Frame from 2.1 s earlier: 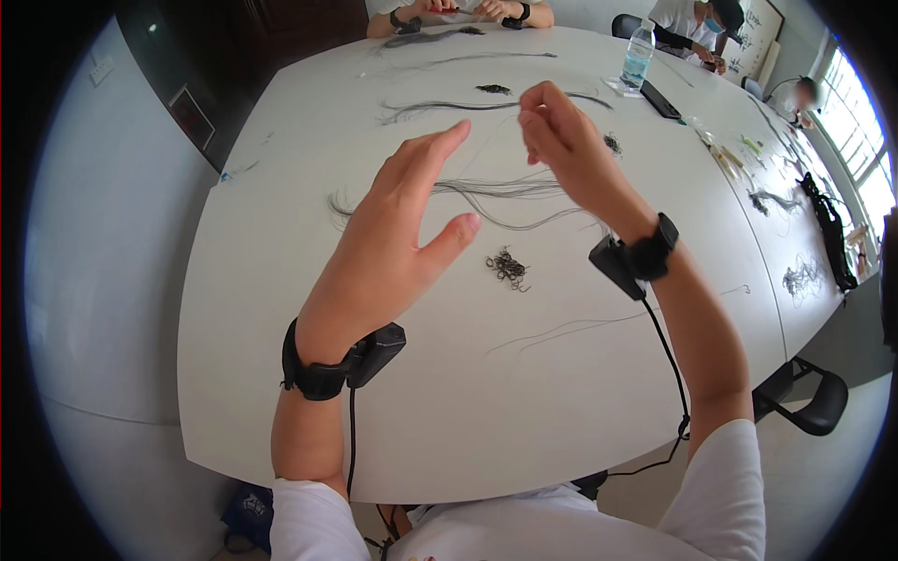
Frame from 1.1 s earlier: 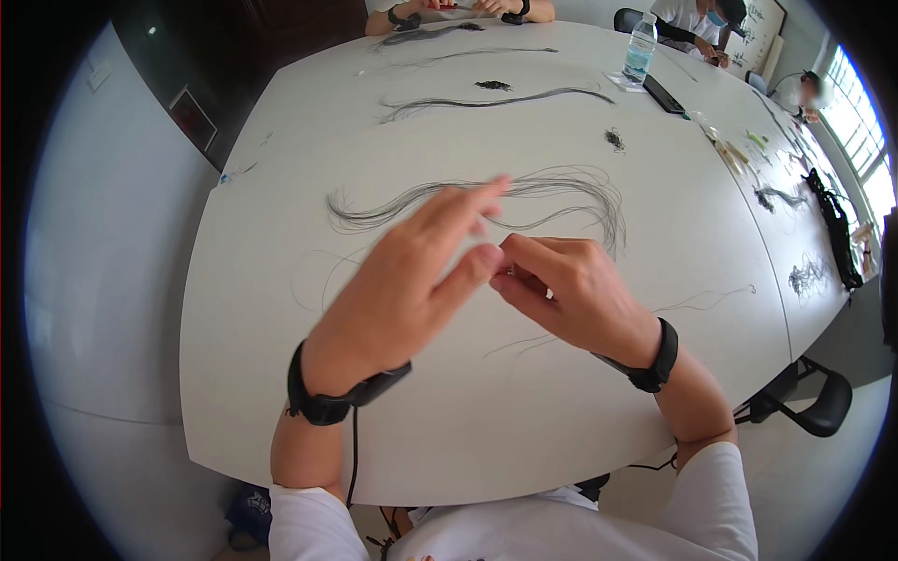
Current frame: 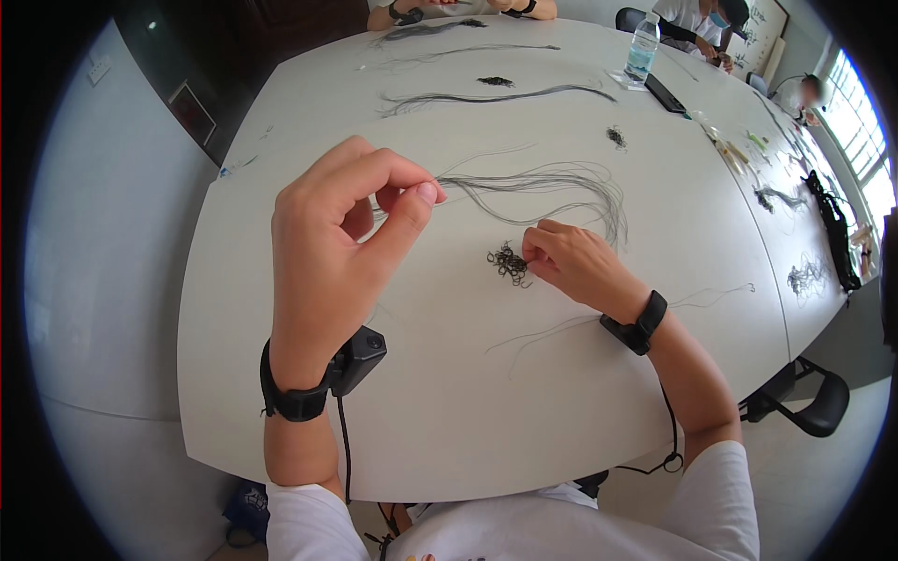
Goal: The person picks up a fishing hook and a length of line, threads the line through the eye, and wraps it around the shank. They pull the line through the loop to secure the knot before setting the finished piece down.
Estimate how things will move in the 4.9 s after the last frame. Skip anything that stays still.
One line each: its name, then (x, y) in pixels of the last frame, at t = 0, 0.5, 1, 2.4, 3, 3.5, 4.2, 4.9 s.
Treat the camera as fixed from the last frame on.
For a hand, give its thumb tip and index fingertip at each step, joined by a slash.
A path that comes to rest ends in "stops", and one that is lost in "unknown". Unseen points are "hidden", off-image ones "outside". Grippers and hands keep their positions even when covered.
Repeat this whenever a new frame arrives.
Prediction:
single strand of fishing line: (470, 158) (472, 162) (472, 162) (311, 265) (307, 267) (308, 267) (307, 270) (310, 263)
small dark fishing hook: hidden hidden hidden (538, 259) (537, 264) (543, 259) (523, 278) (543, 277)
left hand: (415, 187)/(416, 202) (414, 176)/(415, 201) (422, 182)/(428, 203) (502, 271)/(514, 273) (495, 267)/(500, 273) (506, 262)/(514, 268) (507, 281)/(513, 260) (516, 275)/(506, 273)
right hand: (540, 259)/(542, 255) (540, 258)/(547, 256) (539, 258)/(546, 258) (556, 250)/(560, 233) (543, 266)/(553, 243) (556, 256)/(578, 240) (542, 277)/(553, 265) (526, 288)/(525, 276)

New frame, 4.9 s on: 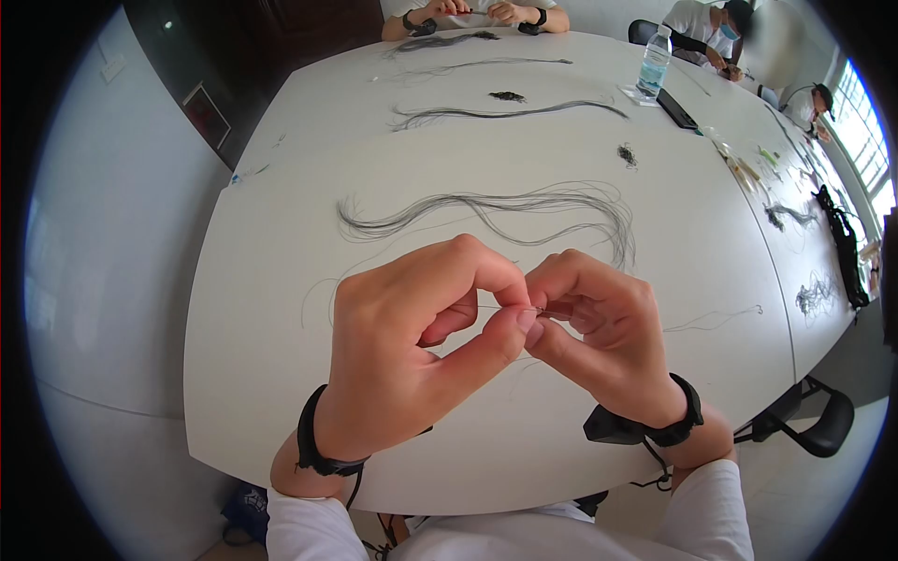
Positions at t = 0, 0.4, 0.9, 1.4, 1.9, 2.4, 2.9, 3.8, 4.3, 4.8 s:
single strand of fishing line: (309, 292) (310, 292) (314, 290) (313, 287) (312, 289) (314, 288) (315, 289) (315, 289) (550, 327) (561, 327)
small dark fishing hook: (539, 311) (549, 279) (533, 330) (537, 330) (536, 312) (543, 322) (538, 329) (542, 338) (526, 324) (534, 326)
left hand: (512, 309)/(501, 308) (496, 289)/(476, 279) (504, 319)/(502, 323) (509, 318)/(513, 321) (502, 323)/(495, 327) (512, 324)/(509, 328) (504, 332)/(497, 335) (516, 336)/(508, 341) (508, 322)/(485, 334) (511, 325)/(498, 329)
right hand: (522, 322)/(521, 310) (556, 287)/(564, 282) (549, 337)/(556, 327) (543, 339)/(552, 328) (567, 305)/(575, 302) (576, 314)/(577, 312) (569, 327)/(563, 322) (556, 327)/(566, 323) (575, 325)/(593, 311) (537, 337)/(553, 250)

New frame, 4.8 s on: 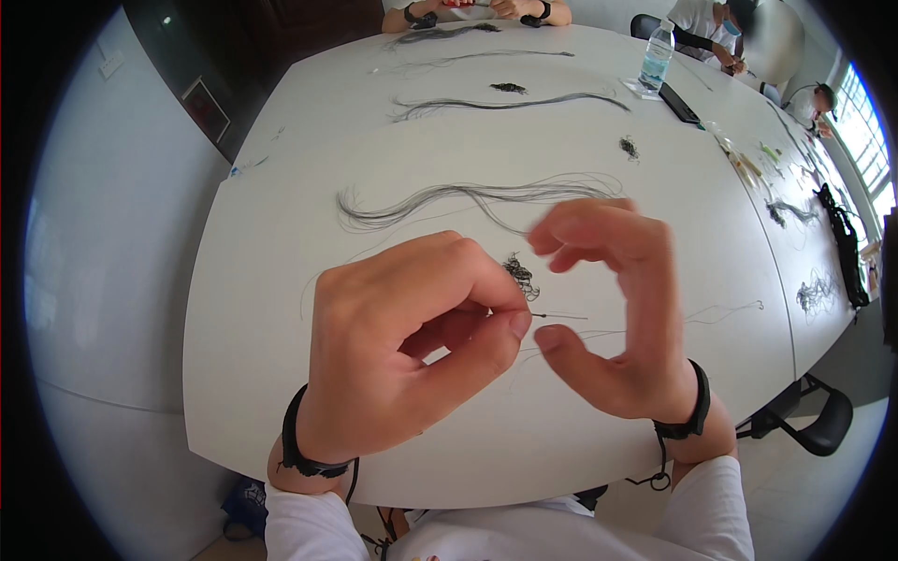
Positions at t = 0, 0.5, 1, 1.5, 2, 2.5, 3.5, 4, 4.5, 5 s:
single strand of fishing line: (565, 317) (495, 245) (623, 179) (611, 277) (583, 330) (567, 302) (582, 297) (592, 311) (350, 260) (351, 259)
small dark fishing hook: (537, 316) (436, 215) (465, 232) (493, 250) (528, 289) (530, 291) hidden hidden (555, 319) (560, 330)
left hand: (515, 315)/(500, 319) (416, 214)/(403, 229) (394, 193)/(385, 205) (461, 249)/(460, 263) (504, 289)/(493, 304) (508, 290)/(497, 305) (494, 274)/(483, 288) (516, 299)/(498, 315) (522, 318)/(516, 330) (537, 332)/(529, 336)
right hand: (540, 327)/(557, 238) (653, 220)/(627, 290) (835, 175)/(831, 167) (740, 185)/(737, 158) (619, 279)/(626, 273) (603, 302)/(634, 282) (635, 273)/(642, 270) (606, 297)/(627, 289) (564, 334)/(585, 322) (578, 327)/(587, 305)

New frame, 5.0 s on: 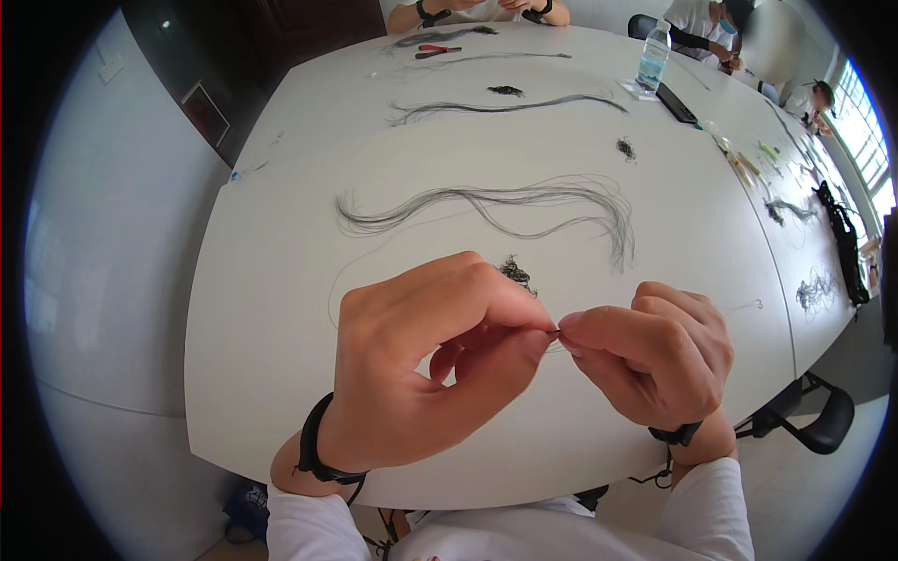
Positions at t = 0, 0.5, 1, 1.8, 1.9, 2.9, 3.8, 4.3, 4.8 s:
small dark fishing hook: (553, 331) (551, 330) (543, 321) (558, 337) (559, 337) (557, 341) (545, 336) (559, 375) (553, 354)
left hand: (530, 333)/(523, 338) (529, 334)/(525, 331) (522, 327)/(508, 326) (533, 337)/(524, 338) (534, 337)/(525, 339) (523, 344)/(516, 342) (522, 344)/(513, 345) (532, 383)/(527, 371) (520, 353)/(517, 355)
right hand: (572, 328)/(579, 306) (585, 344)/(578, 311) (573, 335)/(576, 325) (571, 335)/(572, 332) (569, 335)/(571, 332) (595, 365)/(586, 327) (584, 341)/(589, 318) (563, 333)/(577, 329) (543, 377)/(556, 373)

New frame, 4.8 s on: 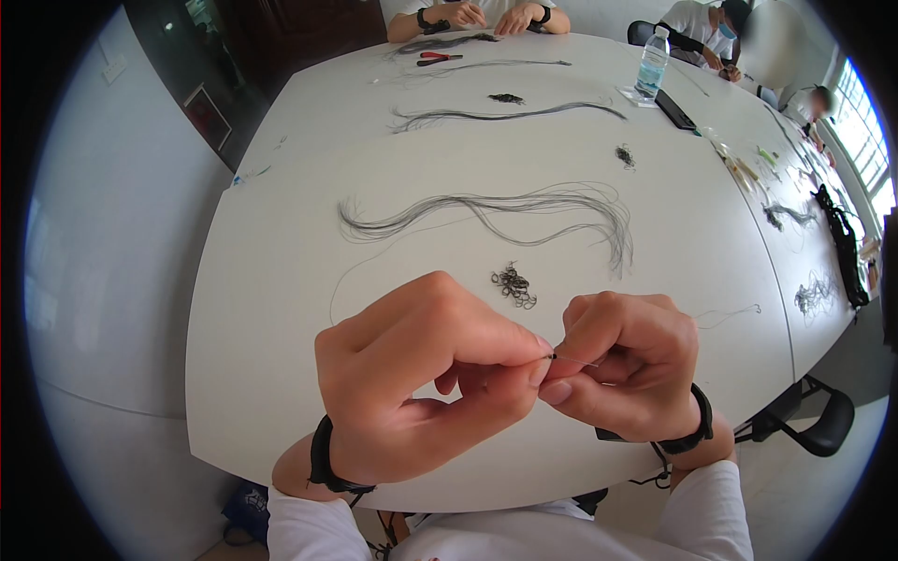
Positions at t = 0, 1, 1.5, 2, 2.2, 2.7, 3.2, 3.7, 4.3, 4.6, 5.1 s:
single strand of fishing line: (347, 272) (352, 271) (351, 271) (354, 270) (352, 271) (354, 270) (359, 270) (366, 270) stops
small dark fishing hook: (551, 356) (554, 376) (548, 374) (554, 385) (552, 381) (535, 350) (530, 335) (549, 345) (561, 373) (566, 382) (549, 375)
left hand: (520, 355)/(516, 357) (521, 379)/(522, 373) (518, 376)/(512, 375) (525, 386)/(520, 378) (518, 380)/(516, 377) (489, 342)/(512, 351) (495, 331)/(516, 336) (521, 349)/(526, 349) (511, 371)/(524, 377) (511, 378)/(524, 386) (524, 369)/(519, 376)
right hand: (542, 378)/(555, 375) (565, 343)/(587, 307) (551, 354)/(576, 337) (554, 355)/(583, 338) (541, 373)/(563, 362) (542, 375)/(563, 375) (555, 355)/(561, 344) (587, 376)/(585, 336) (574, 356)/(594, 346) (586, 356)/(595, 346) (562, 379)/(595, 381)

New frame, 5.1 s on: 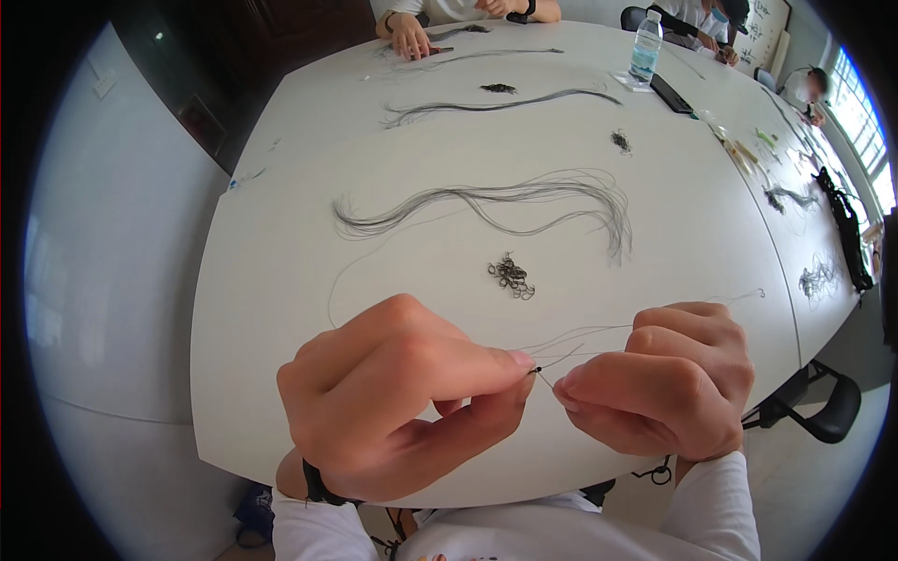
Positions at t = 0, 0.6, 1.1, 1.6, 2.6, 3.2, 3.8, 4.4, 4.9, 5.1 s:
small dark fishing hook: (535, 370) (539, 378) (532, 374) (531, 366) (563, 398) (539, 374) (568, 408) (555, 404) (544, 393) (549, 392)
left hand: (510, 364)/(501, 373) (518, 369)/(504, 373) (522, 363)/(492, 369) (509, 351)/(505, 360) (510, 382)/(522, 388) (497, 366)/(498, 371) (523, 391)/(526, 400) (513, 391)/(509, 392) (519, 384)/(500, 381) (529, 383)/(502, 383)
right hand: (552, 373)/(583, 376) (556, 362)/(563, 366) (552, 373)/(560, 381) (541, 384)/(558, 380) (553, 370)/(585, 351) (544, 391)/(577, 376) (546, 390)/(588, 362) (566, 445)/(627, 359) (542, 388)/(582, 388) (543, 400)/(596, 395)

